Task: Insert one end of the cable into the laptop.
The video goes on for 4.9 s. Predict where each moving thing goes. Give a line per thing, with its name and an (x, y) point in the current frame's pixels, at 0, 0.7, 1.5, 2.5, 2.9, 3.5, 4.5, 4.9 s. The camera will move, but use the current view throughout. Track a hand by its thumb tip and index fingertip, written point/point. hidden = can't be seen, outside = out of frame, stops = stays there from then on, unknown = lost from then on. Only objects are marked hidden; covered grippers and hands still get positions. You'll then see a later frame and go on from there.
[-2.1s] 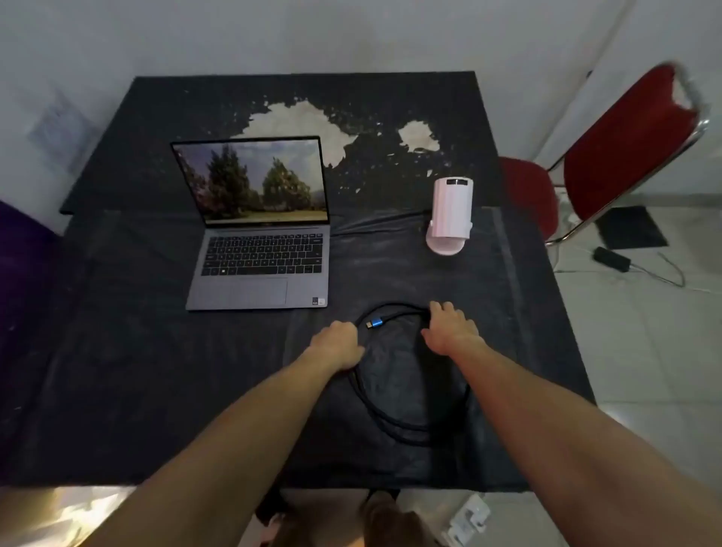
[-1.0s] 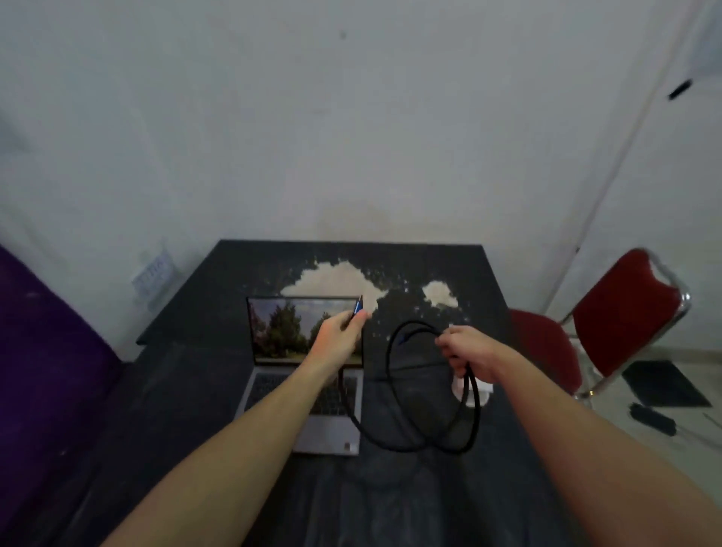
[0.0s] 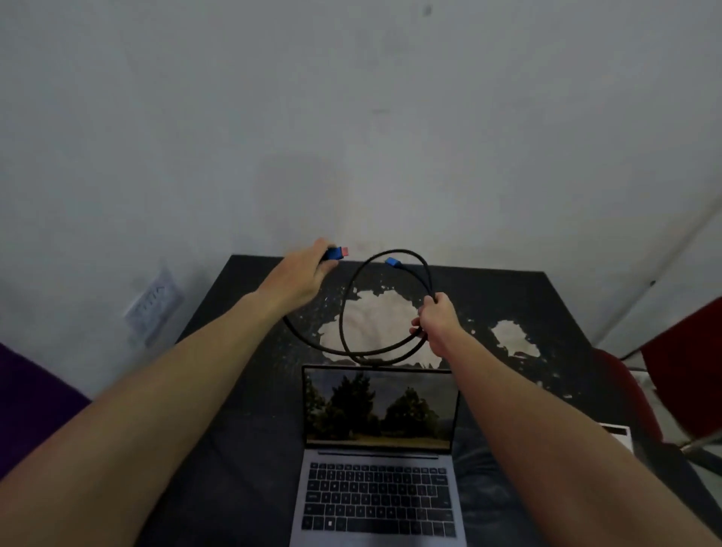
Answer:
black cable with blue connectors: (367, 316) (346, 340) (291, 390) (277, 424) stops
left hand: (335, 260)/(332, 253) (320, 306)/(319, 301) (285, 438)/(283, 438) (281, 488)/(280, 482) (282, 484)/(282, 479) (281, 493)/(281, 488) (285, 484)/(289, 478) (286, 485)/(291, 476)
right hand: (429, 300)/(428, 298) (399, 344)/(404, 351) (373, 449)/(373, 427) (425, 507)/(444, 477) stops

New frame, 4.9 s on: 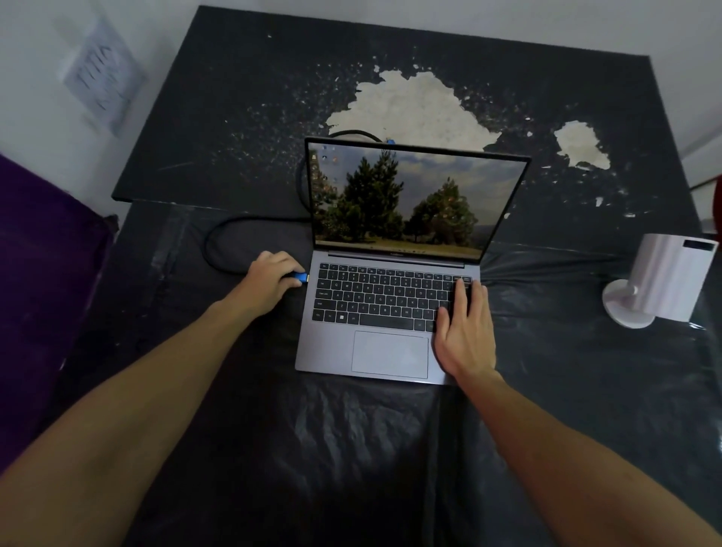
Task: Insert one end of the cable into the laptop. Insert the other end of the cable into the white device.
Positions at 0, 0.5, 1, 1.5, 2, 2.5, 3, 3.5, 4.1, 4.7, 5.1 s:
black cable with blue connectors: (282, 219) (282, 220) (295, 198) (295, 198) (302, 154) (336, 112) (457, 44) (653, 15) (709, 230) (687, 368) (667, 442)
left hand: (295, 282)/(300, 274) (297, 281)/(300, 272) (344, 239)/(319, 207) (287, 94)/(269, 93) (300, 177)/(295, 175) (306, 76)/(307, 70) outside (620, 14)/outside (702, 218)/(706, 211) outside outside
right hand: (445, 308)/(464, 283) (440, 309)/(458, 284) (432, 264)/(441, 236) (379, 104)/(384, 111) (353, 83)/(359, 90) (401, 72)/(422, 17) (470, 42)/(454, 61) (665, 38)/(627, 54) outside (692, 324)/(681, 314) outside

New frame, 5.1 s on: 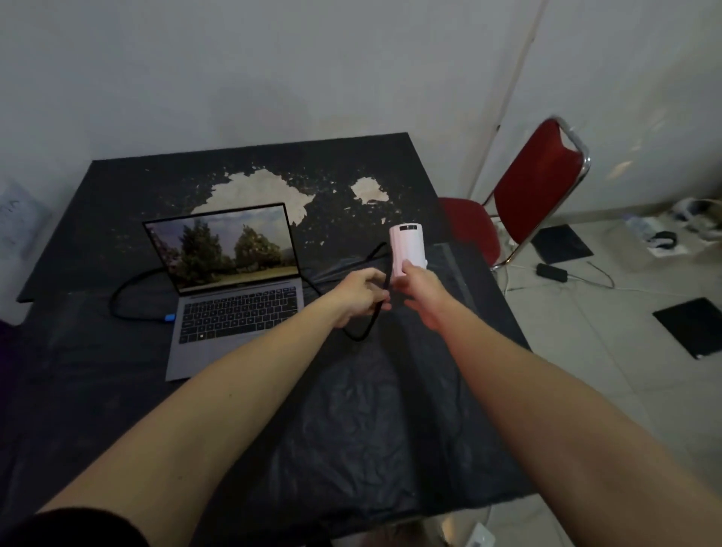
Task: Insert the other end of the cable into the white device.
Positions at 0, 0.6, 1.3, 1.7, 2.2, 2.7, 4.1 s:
black cable with blue connectors: (338, 321) (360, 346) (365, 365) (358, 378) (354, 368) (355, 367) (357, 377)
left hand: (386, 294)/(390, 286) (395, 302)/(394, 302) (415, 253)/(393, 252) (418, 249)/(396, 251) (410, 235)/(395, 252) (411, 237)/(393, 255) (420, 249)/(396, 251)
right hand: (404, 265)/(391, 274) (431, 278)/(425, 279) (429, 287)/(426, 290) (419, 294)/(413, 295) (417, 279)/(410, 281) (417, 277)/(412, 278) (417, 286)/(408, 286)

